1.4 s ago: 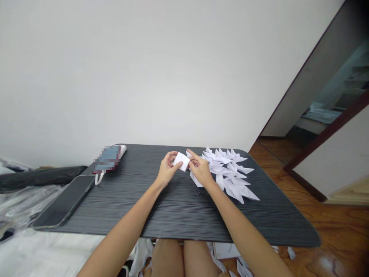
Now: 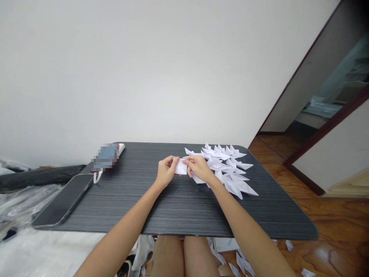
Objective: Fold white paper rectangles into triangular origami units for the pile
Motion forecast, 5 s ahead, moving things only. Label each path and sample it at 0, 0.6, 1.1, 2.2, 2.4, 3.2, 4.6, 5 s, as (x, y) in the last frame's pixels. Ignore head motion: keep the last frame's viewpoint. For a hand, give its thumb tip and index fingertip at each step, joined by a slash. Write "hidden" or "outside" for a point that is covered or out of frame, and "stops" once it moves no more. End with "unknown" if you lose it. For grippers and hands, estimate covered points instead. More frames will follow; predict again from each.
folded white paper: (181, 167) (181, 165) (181, 164) (176, 170) (175, 167) (172, 179) stops
left hand: (180, 159)/(181, 163) (179, 158)/(181, 163) (177, 158)/(178, 162) (176, 158)/(178, 165) (166, 152)/(168, 150) (170, 183)/(171, 182) (161, 177)/(162, 178) (161, 177)/(167, 177)
right hand: (182, 161)/(180, 165) (186, 161)/(180, 159) (182, 162)/(183, 166) (178, 170)/(181, 174) (180, 168)/(180, 162) (177, 182)/(172, 182) (173, 176)/(177, 175) (179, 178)/(173, 175)

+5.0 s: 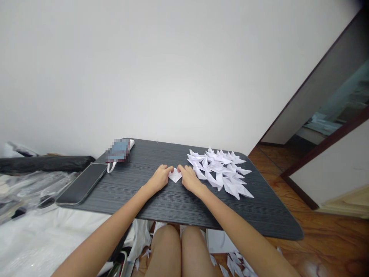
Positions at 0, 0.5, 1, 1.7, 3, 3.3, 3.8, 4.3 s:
left hand: (168, 172)/(173, 173) (171, 177)/(173, 174) (172, 174)/(172, 174) (174, 167)/(176, 166) (172, 169)/(171, 169) (176, 171)/(176, 174) (177, 173)/(178, 174) (174, 170)/(179, 170)
right hand: (184, 175)/(179, 172) (180, 182)/(174, 172) (178, 170)/(175, 172) (181, 169)/(174, 165) (182, 170)/(179, 171) (181, 172)/(177, 174) (179, 169)/(177, 171) (183, 166)/(179, 168)

